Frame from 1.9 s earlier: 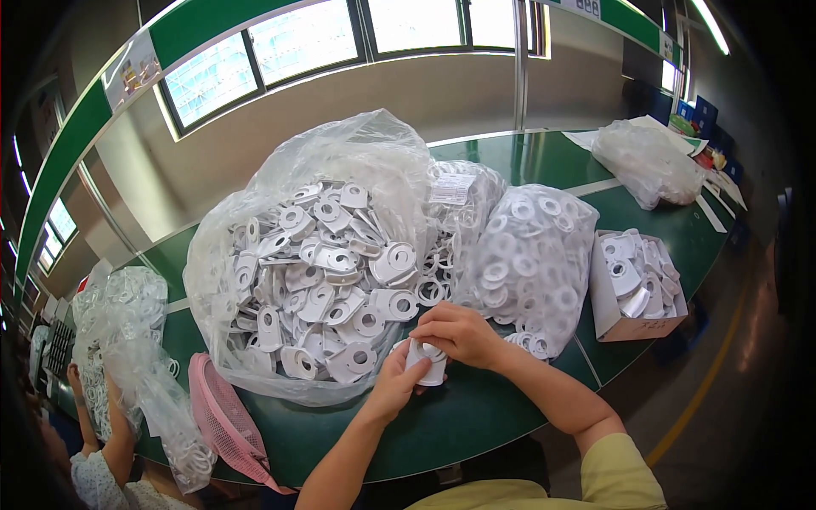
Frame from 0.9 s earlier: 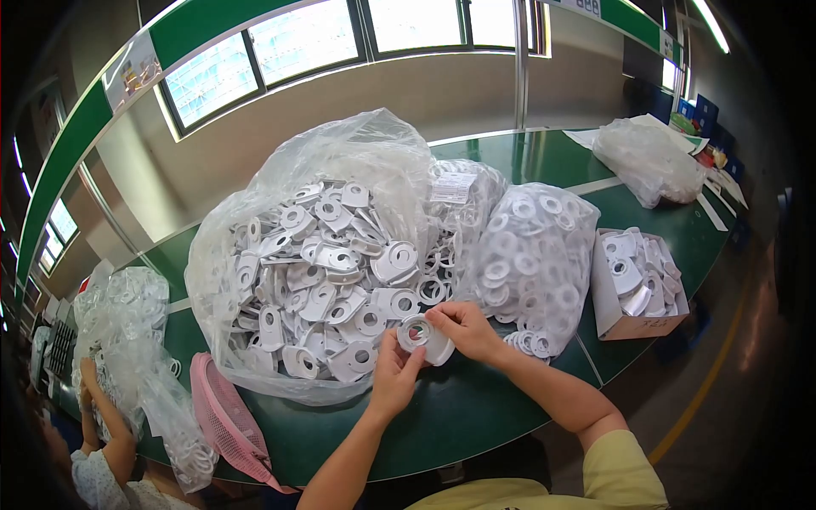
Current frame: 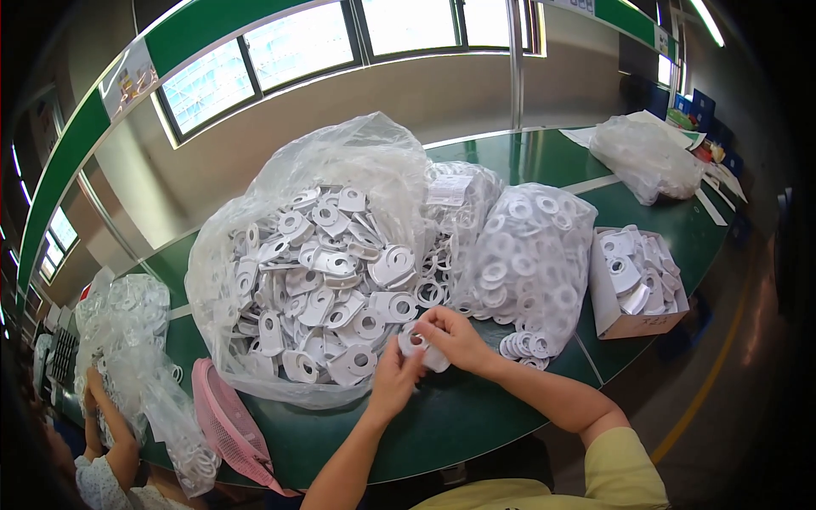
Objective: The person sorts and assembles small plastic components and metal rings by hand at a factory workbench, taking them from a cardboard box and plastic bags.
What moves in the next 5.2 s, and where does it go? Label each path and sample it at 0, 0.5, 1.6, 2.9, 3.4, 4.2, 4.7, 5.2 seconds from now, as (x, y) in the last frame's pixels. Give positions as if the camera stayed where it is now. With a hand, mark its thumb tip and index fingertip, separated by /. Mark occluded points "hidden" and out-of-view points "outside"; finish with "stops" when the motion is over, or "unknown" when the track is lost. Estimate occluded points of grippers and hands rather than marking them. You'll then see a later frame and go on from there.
white plastic plate with hole: (425, 347) (425, 340) (656, 248) hidden hidden hidden hidden hidden
white plastic plate with hole: hidden hidden hidden (419, 362) (431, 367) (390, 348) (391, 350) (428, 357)
wide white plastic washer: hidden hidden hidden (491, 345) (448, 337) (385, 337) (384, 340) (426, 344)
thin white retaining ring: hidden hidden hidden hidden hidden (435, 308) (418, 344) (428, 343)
left hand: (416, 347)/(420, 349) (423, 357)/(423, 353) (363, 359)/(350, 351) (402, 342)/(420, 333) (407, 343)/(437, 340) (390, 341)/(391, 329) (407, 345)/(396, 334) (433, 372)/(429, 339)
right hand: (416, 330)/(418, 334) (424, 329)/(420, 318) (658, 218)/(652, 234) (491, 353)/(485, 328) (455, 362)/(448, 333) (438, 327)/(437, 319) (421, 349)/(417, 337) (433, 329)/(431, 327)

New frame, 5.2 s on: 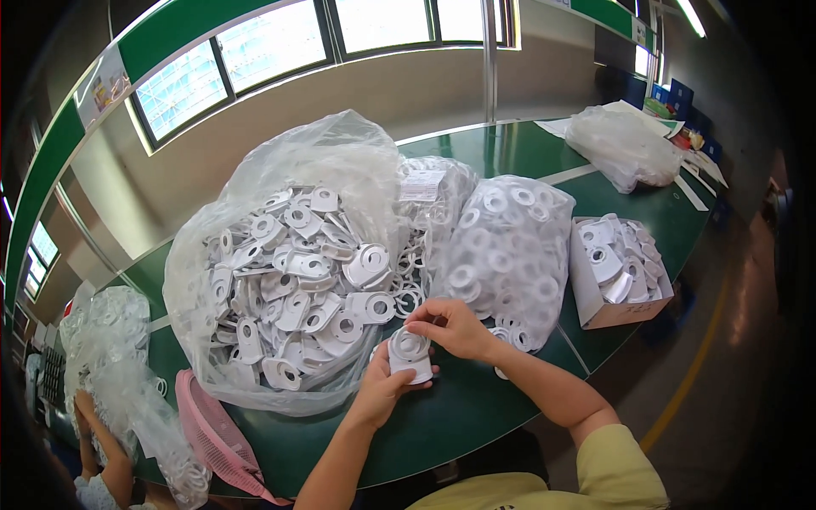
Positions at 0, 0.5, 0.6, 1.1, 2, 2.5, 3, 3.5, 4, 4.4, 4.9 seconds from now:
white plastic plate with hole: (411, 356) (414, 361) (413, 362) (407, 364) (403, 357) (415, 359) (400, 344) (405, 343) (563, 236) hidden hidden
left hand: (416, 371)/(411, 338) (418, 368)/(415, 339) (417, 365)/(415, 340) (413, 365)/(412, 340) (389, 347)/(396, 349) (394, 350)/(404, 357) (402, 349)/(390, 342) (406, 358)/(394, 344) (350, 344)/(332, 320) (330, 341)/(320, 327) (307, 339)/(307, 351)
right hand: (414, 328)/(411, 325) (410, 339)/(412, 333) (410, 340)/(412, 334) (410, 335)/(410, 329) (407, 333)/(405, 336) (408, 346)/(402, 344) (407, 329)/(404, 333) (406, 343)/(403, 329) (579, 222)/(578, 214) (632, 229)/(635, 214) (450, 322)/(453, 315)

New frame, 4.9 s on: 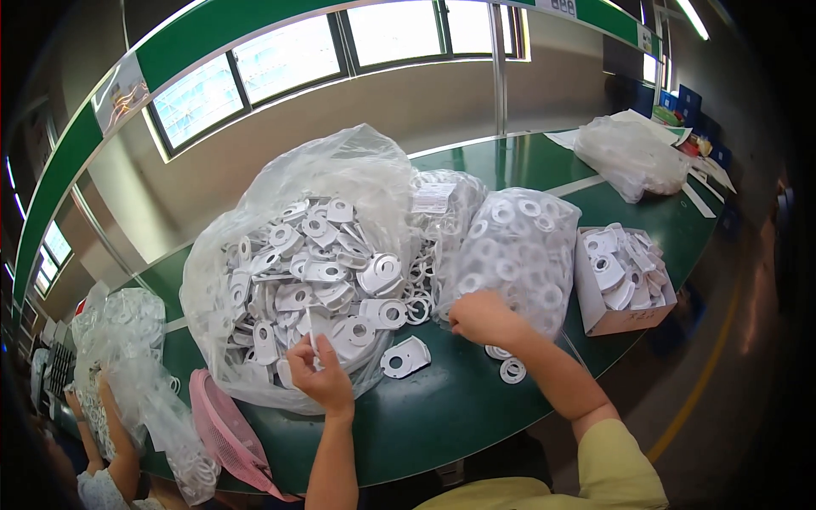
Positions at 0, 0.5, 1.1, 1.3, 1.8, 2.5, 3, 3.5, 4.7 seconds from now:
white plastic plate with hole: (312, 339) (372, 360) (379, 369) (389, 369) (399, 373) (374, 346) (372, 351) (391, 351) (418, 368)
wide white plastic washer: hidden (445, 328) (396, 398) (396, 379) (401, 355) (368, 338) (366, 343) (386, 342) hidden
thin white retaining ring: hidden hidden hidden hidden hidden (425, 319) (402, 352) (411, 341) (419, 356)
left hand: (319, 342)/(319, 354) (359, 358)/(360, 364) (355, 342)/(387, 352) (362, 339)/(404, 353) (377, 342)/(397, 351) (365, 339)/(372, 332) (390, 349)/(373, 338) (408, 357)/(387, 338) (425, 370)/(423, 348)
right hand: (457, 329)/(459, 322) (445, 336)/(452, 333) (402, 389)/(389, 385) (403, 375)/(395, 366) (414, 342)/(412, 337) (430, 335)/(431, 330) (406, 364)/(406, 356) (417, 341)/(413, 333) (417, 344)/(413, 342)

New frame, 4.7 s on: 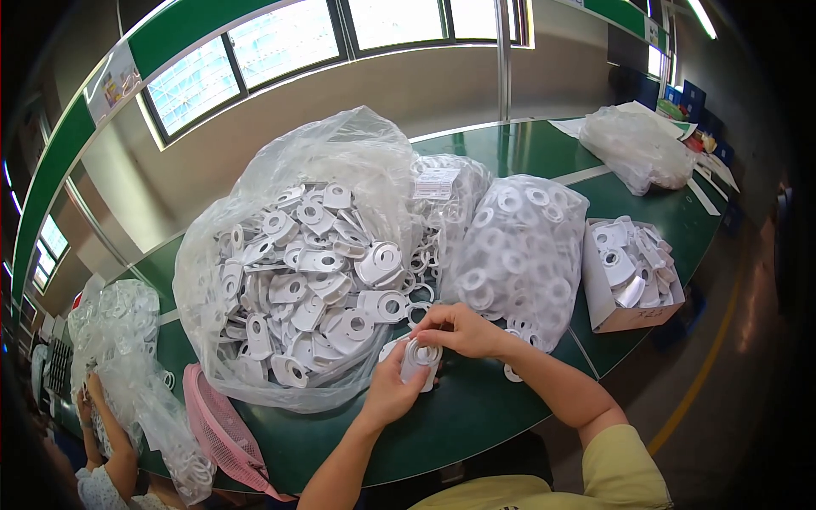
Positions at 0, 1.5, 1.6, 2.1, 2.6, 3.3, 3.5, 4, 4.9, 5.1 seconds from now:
white plastic plate with hole: (421, 363) (423, 363) (415, 350) (406, 345) (567, 226) hidden hidden hidden hidden hidden
white plastic plate with hole: (393, 352) hidden hidden hidden (407, 350) (407, 344) (402, 340) (385, 357) (396, 349) (394, 344)
wide white plastic washer: hidden hidden hidden hidden hidden hidden hidden (482, 319) (391, 338) (391, 334)
left hand: (429, 366)/(426, 342) (403, 350)/(404, 360) (401, 348)/(401, 345) (412, 359)/(399, 334) (402, 353)/(397, 336) (414, 360)/(393, 332) (410, 355)/(393, 339) (368, 332)/(391, 328) (395, 343)/(397, 333) (400, 358)/(395, 331)
right hand: (421, 338)/(416, 336) (413, 345)/(417, 341) (411, 333)/(413, 335) (404, 346)/(415, 333) (584, 221)/(582, 207) (612, 241)/(612, 226) (520, 332)/(509, 318) (483, 332)/(485, 313) (421, 318)/(418, 310) (426, 305)/(423, 297)

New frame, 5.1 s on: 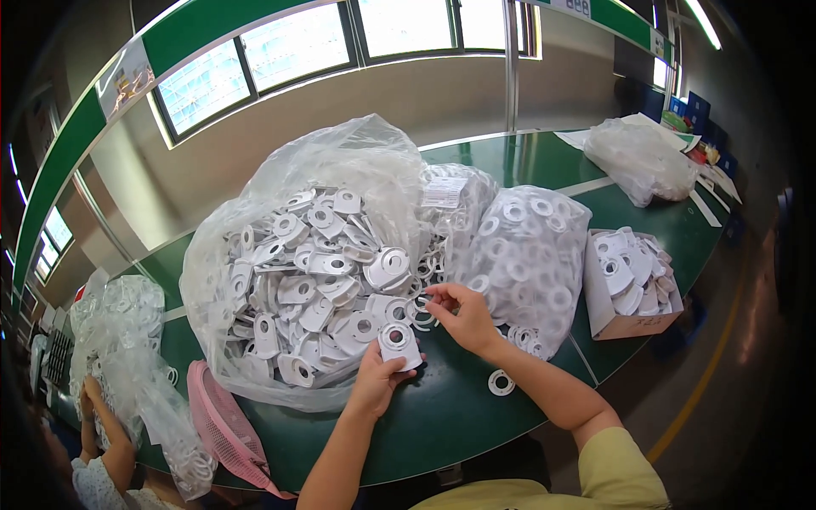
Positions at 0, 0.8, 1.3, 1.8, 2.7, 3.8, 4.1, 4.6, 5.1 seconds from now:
white plastic plate with hole: (399, 347) (411, 354) (415, 359) (419, 369) (421, 360) (415, 347) (418, 342) (660, 234) hidden
thin white retaining ring: (422, 310) (412, 340) (417, 346) (419, 359) hidden hidden hidden hidden hidden
left hand: (405, 361)/(401, 334) (412, 354)/(414, 336) (419, 362)/(420, 344) (406, 350)/(408, 359) (397, 345)/(400, 357) (415, 360)/(405, 335) (414, 358)/(403, 329) (370, 347)/(361, 327) (369, 341)/(358, 335)
right hand: (432, 310)/(429, 301) (420, 335)/(421, 329) (414, 333)/(413, 332) (417, 345)/(420, 342) (413, 348)/(416, 345) (406, 334)/(421, 332) (425, 335)/(418, 325) (667, 221)/(669, 221) (656, 229)/(657, 228)

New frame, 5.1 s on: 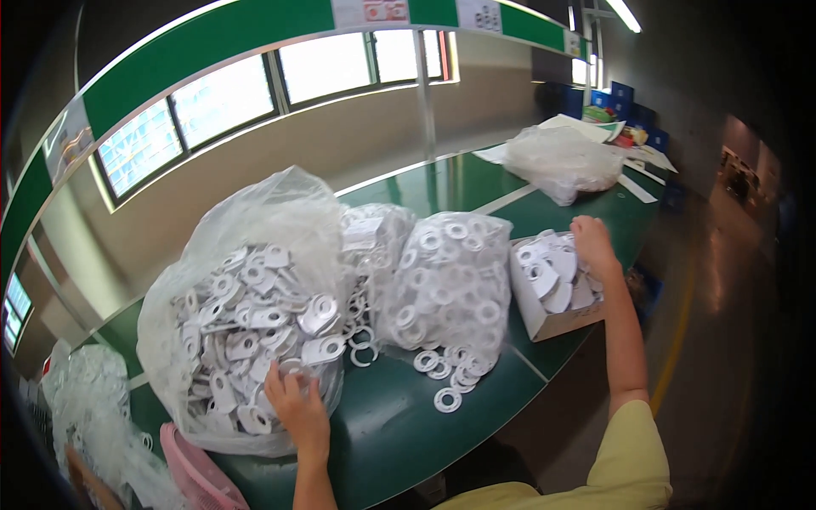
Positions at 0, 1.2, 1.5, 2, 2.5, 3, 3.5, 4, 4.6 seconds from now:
white plastic plate with hole: (296, 376) (326, 389) (332, 390) (372, 392) (376, 391) (376, 387) (379, 390) (378, 391) (371, 397)
wide white plastic washer: hidden (319, 378) (325, 381) (370, 381) hidden hidden hidden hidden hidden
thin white retaining ring: (363, 354) (362, 356) (367, 362) (370, 381) (372, 383) (372, 379) (374, 383) (374, 383) hidden
left hand: (313, 386)/(301, 381) (311, 383)/(326, 369) (325, 382)/(330, 375) (377, 403)/(372, 379) (382, 388)/(383, 373) (378, 382)/(381, 372) (382, 384)/(385, 375) (381, 386)/(383, 373) (375, 393)/(376, 377)
right hand: (574, 225)/(574, 224) (364, 367)/(366, 365) (372, 362)/(372, 355) (363, 370)/(363, 367) (370, 367)/(372, 365) (372, 365)/(369, 359) (373, 368)/(371, 363) (369, 368)/(369, 364) (362, 375)/(361, 369)

